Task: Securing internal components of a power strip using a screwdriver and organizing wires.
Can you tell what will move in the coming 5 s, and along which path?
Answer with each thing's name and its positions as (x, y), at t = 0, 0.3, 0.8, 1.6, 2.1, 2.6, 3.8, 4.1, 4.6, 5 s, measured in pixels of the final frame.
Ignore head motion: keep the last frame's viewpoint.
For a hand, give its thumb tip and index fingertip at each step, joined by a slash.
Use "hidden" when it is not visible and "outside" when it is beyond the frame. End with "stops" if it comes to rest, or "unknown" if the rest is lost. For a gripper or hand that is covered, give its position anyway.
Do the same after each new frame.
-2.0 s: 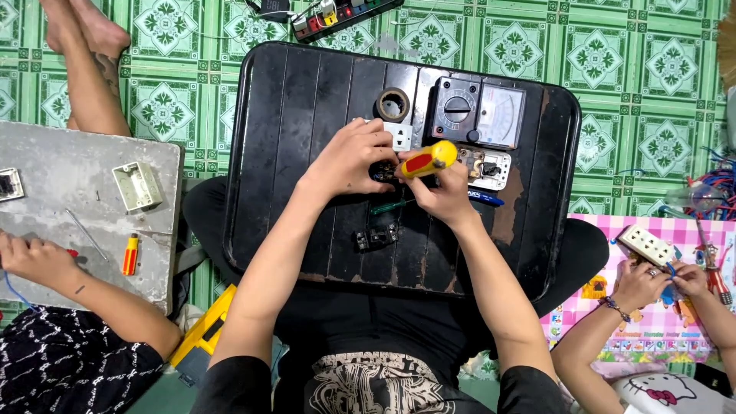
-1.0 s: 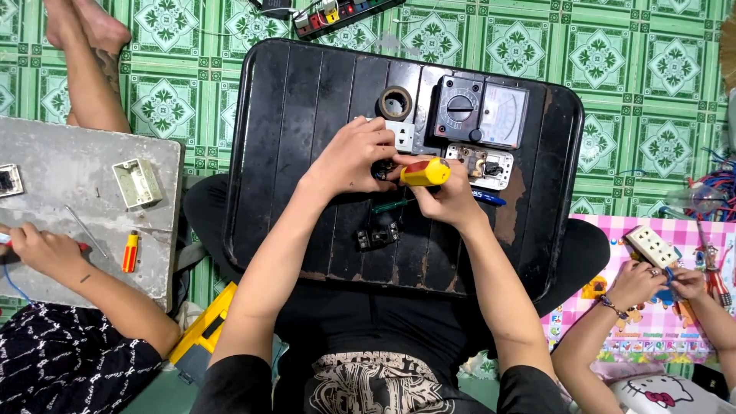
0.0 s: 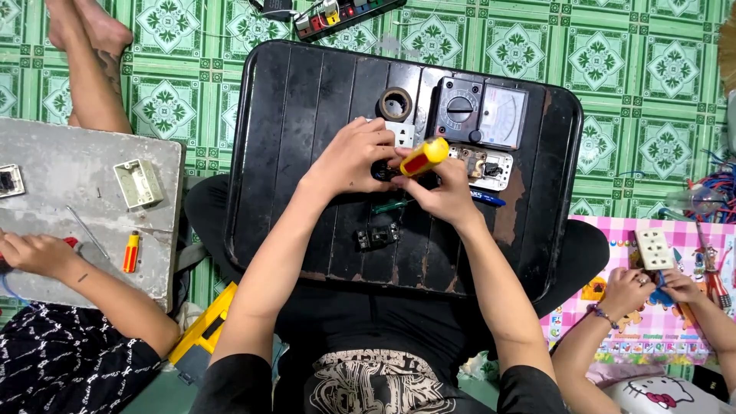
large yellow and red screwdriver: (419, 160) (425, 162) (429, 160) (418, 164) (414, 173) (426, 159) (492, 152) (487, 151) (489, 128) (495, 130)
left hand: (394, 186)/(388, 162) (392, 187)/(393, 162) (392, 188)/(392, 163) (393, 187)/(392, 162) (390, 187)/(388, 161) (393, 188)/(391, 162) (401, 141)/(395, 142) (390, 107)/(393, 98) (412, 179)/(405, 152) (414, 173)/(407, 156)
right hand: (396, 175)/(398, 154) (402, 172)/(406, 157) (406, 168)/(409, 153) (398, 172)/(405, 161) (394, 175)/(397, 162) (403, 168)/(405, 150) (442, 146)/(454, 128) (437, 145)/(451, 128) (446, 142)/(459, 122) (450, 138)/(462, 119)

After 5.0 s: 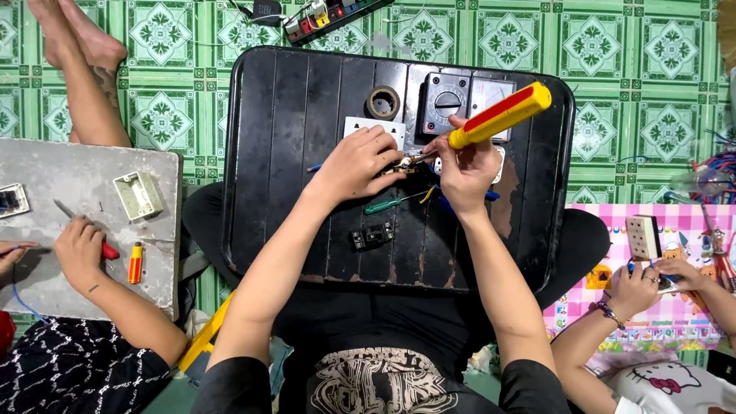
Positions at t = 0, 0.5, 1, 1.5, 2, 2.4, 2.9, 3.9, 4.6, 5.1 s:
large yellow and red screwdriver: (483, 127) (472, 119) (474, 118) (472, 118) (471, 116) (473, 116) (474, 115) (444, 122) (420, 142) (420, 140)
brass contact strip: (401, 163) hidden hidden hidden hidden (399, 161) (384, 125) (335, 115) (316, 99) (305, 89)
short blue wire: (315, 168) (323, 162) (327, 158) (325, 161) (323, 157) (326, 161) (338, 158) (358, 153) (348, 150) (336, 150)
left hand: (406, 173)/(398, 157) (405, 176)/(400, 157) (416, 176)/(409, 158) (412, 164)/(407, 160) (407, 154)/(413, 150) (397, 148)/(408, 149) (385, 128)/(387, 113) (329, 116)/(337, 95) (308, 100)/(324, 83) (294, 81)/(314, 66)
right hand: (439, 137)/(449, 117) (438, 131)/(447, 115) (442, 131)/(451, 115) (437, 133)/(445, 116) (437, 133)/(444, 115) (438, 132)/(445, 114) (438, 132)/(447, 113) (412, 142)/(421, 128) (399, 156)/(408, 143) (401, 156)/(408, 146)

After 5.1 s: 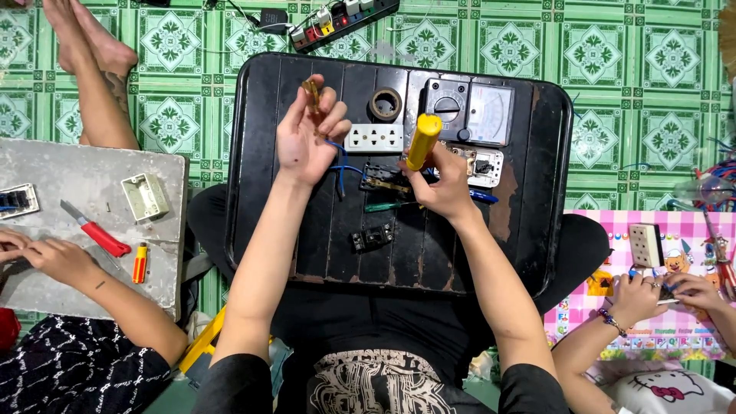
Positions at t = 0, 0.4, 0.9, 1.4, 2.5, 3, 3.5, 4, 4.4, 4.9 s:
large yellow and red screwdriver: (422, 145) (459, 125) (478, 133) (486, 134) (482, 133) (491, 131) (494, 131) (492, 136) (485, 134) (483, 135)
brass contact strip: (312, 95) (335, 103) (366, 126) (374, 126) (378, 124) (379, 123) (383, 120) (383, 122) stops
short blue wire: (340, 155) (348, 149) (364, 174) (381, 175) (387, 176) (388, 174) (385, 173) (383, 173) stops
left hand: (301, 88)/(320, 74) (330, 108)/(350, 77) (367, 121)/(364, 90) (385, 142)/(375, 94) (391, 145)/(381, 112) (396, 157)/(386, 116) (397, 150)/(388, 111) (400, 149)/(391, 115) (392, 143)/(384, 129) (389, 140)/(386, 127)
right hand: (403, 161)/(410, 151) (423, 148)/(435, 120) (459, 144)/(462, 113) (470, 138)/(481, 115) (468, 137)/(479, 114) (479, 132)/(489, 112) (481, 132)/(492, 113) (472, 136)/(489, 112) (460, 140)/(490, 116) (460, 140)/(485, 119)

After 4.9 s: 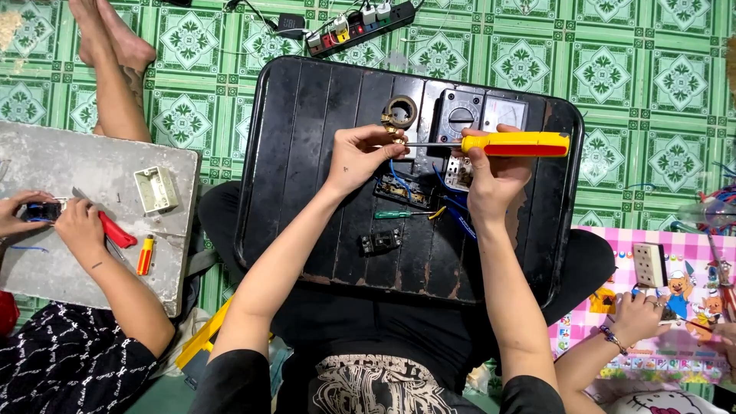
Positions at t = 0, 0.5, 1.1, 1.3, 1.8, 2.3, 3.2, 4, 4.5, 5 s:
large yellow and red screwdriver: (497, 144) (501, 147) (502, 147) (500, 145) (538, 308) (565, 384) (532, 195) (476, 141) (472, 146) (489, 148)
brass contact strip: (394, 129) (394, 131) (395, 130) (393, 129) (366, 177) (344, 232) (339, 134) (364, 117) (368, 112) (399, 116)
short blue wire: (394, 173) (394, 174) (393, 174) (391, 173) (387, 206) (382, 245) (356, 178) (371, 171) (376, 166) (392, 165)
left hand: (404, 145)/(401, 132) (407, 148)/(403, 137) (405, 151)/(401, 144) (403, 148)/(400, 138) (397, 185)/(386, 191) (340, 219)/(346, 222) (357, 156)/(353, 142) (372, 132)/(367, 128) (374, 131)/(372, 120) (407, 134)/(403, 121)
right hand: (475, 148)/(500, 129) (477, 147)/(510, 109) (473, 155)/(516, 108) (499, 145)/(517, 100) (528, 345)/(508, 338) (577, 365)/(552, 358) (507, 193)/(548, 179) (497, 155)/(510, 121) (512, 135)/(529, 107) (511, 145)/(559, 113)

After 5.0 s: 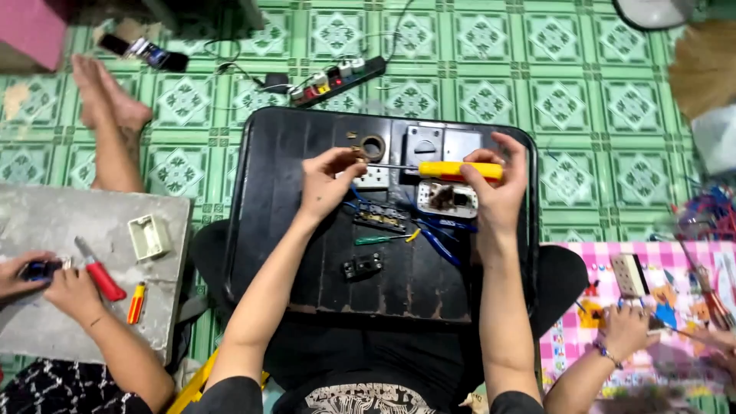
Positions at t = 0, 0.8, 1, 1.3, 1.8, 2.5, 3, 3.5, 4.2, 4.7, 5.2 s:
large yellow and red screwdriver: (443, 170) (442, 166) (440, 171) (445, 171) (443, 173) (452, 171) (449, 175) (468, 165) (451, 182) (413, 196) (424, 192)
short blue wire: (357, 194) (357, 196) (359, 195) (358, 197) (356, 196) (356, 201) (356, 200) (361, 199) (372, 192) (385, 189) (403, 188)
left hand: (367, 165)/(362, 154) (365, 163)/(361, 154) (365, 164)/(362, 156) (366, 167)/(362, 158) (364, 165)/(361, 157) (366, 165)/(361, 158) (364, 166)/(359, 161) (374, 170)/(373, 159) (370, 160)/(374, 156) (381, 173)/(377, 162) (372, 163)/(375, 148)
right hand: (461, 165)/(498, 133) (463, 163)/(482, 130) (475, 152)/(471, 136) (461, 173)/(484, 130) (461, 176)/(479, 129) (466, 182)/(493, 129) (470, 178)/(484, 136) (483, 176)/(513, 132) (465, 163)/(444, 139) (391, 210)/(399, 193) (407, 202)/(410, 185)

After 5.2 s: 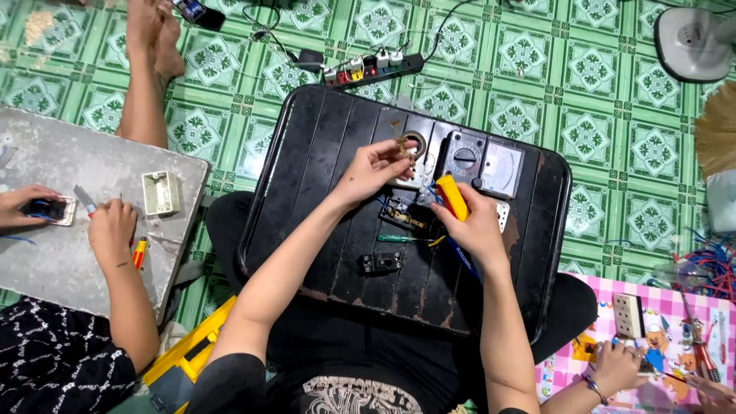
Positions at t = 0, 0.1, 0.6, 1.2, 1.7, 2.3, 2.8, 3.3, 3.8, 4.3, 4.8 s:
large yellow and red screwdriver: (453, 200) (454, 200) (461, 194) (443, 205) (496, 203) (510, 202) (510, 201) stops
brass contact strip: (403, 143) (405, 142) (398, 152) (398, 167) stops
short blue wire: (431, 192) (433, 192) (439, 207) (437, 204) stops
left hand: (409, 160)/(413, 146) (412, 164)/(418, 149) (391, 164)/(401, 148) (386, 163)/(395, 164) (406, 236)/(409, 201) (414, 231)/(417, 213) (433, 224)/(425, 218) (409, 227)/(408, 217) (416, 213)/(415, 212) (419, 209)/(417, 212) (420, 208)/(420, 211)
right hand: (434, 206)/(441, 190) (432, 208)/(443, 190) (440, 196)/(450, 180) (432, 211)/(436, 195) (494, 201)/(486, 176) (525, 199)/(524, 169) (522, 195)/(525, 167) (520, 195)/(522, 167) (517, 194)/(521, 166) (515, 193)/(520, 166) (517, 186)/(522, 163)

